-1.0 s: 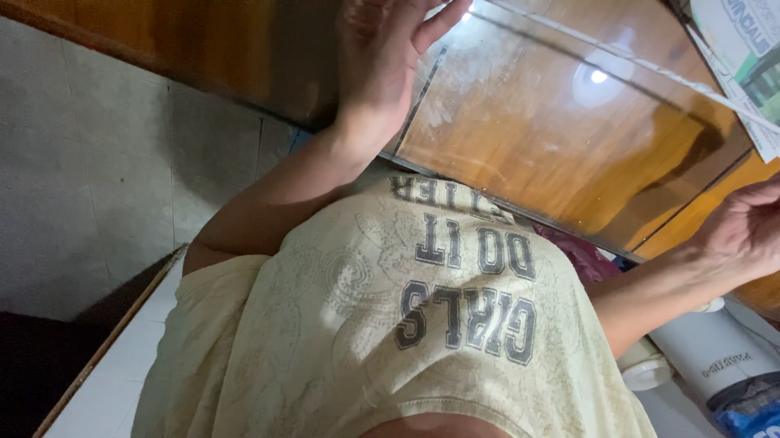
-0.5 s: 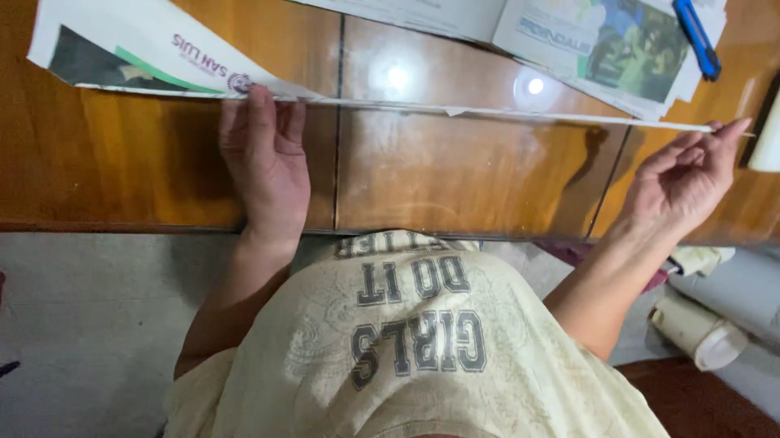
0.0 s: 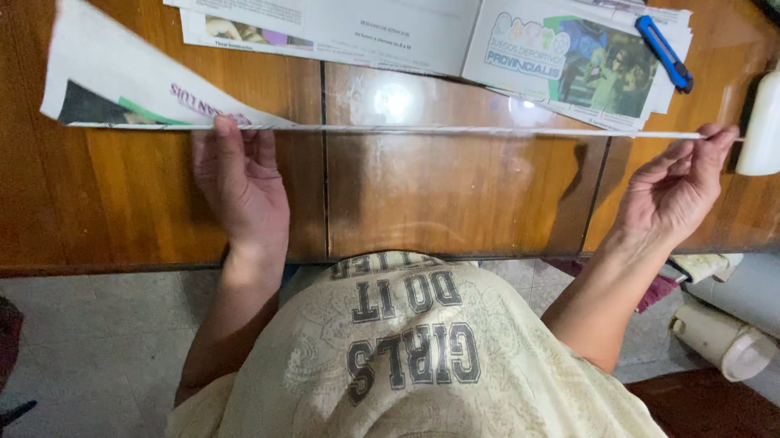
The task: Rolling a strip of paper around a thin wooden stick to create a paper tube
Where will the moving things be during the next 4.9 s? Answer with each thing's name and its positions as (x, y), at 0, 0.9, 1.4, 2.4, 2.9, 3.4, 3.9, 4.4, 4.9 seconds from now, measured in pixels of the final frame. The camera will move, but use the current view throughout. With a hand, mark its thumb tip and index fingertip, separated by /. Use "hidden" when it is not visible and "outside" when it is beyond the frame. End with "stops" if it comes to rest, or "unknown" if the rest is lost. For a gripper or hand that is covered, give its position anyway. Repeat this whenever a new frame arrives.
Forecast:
newspaper strip rolled around a thin stick: (392, 129) (404, 126) (409, 131) (414, 132) (413, 125) (416, 131) (421, 135) (424, 133) (416, 135)
left hand: (221, 128)/(217, 112) (229, 121)/(227, 99) (219, 124)/(205, 105) (220, 127)/(214, 112) (204, 130)/(205, 109) (210, 127)/(196, 110) (218, 139)/(217, 134) (216, 144)/(215, 153) (218, 133)/(219, 126)
right hand: (707, 145)/(732, 131) (724, 148)/(736, 137) (739, 150)/(747, 135) (729, 152)/(751, 142) (736, 149)/(739, 135) (744, 157)/(754, 144) (710, 165)/(717, 188) (703, 157)/(708, 160) (719, 156)/(738, 149)

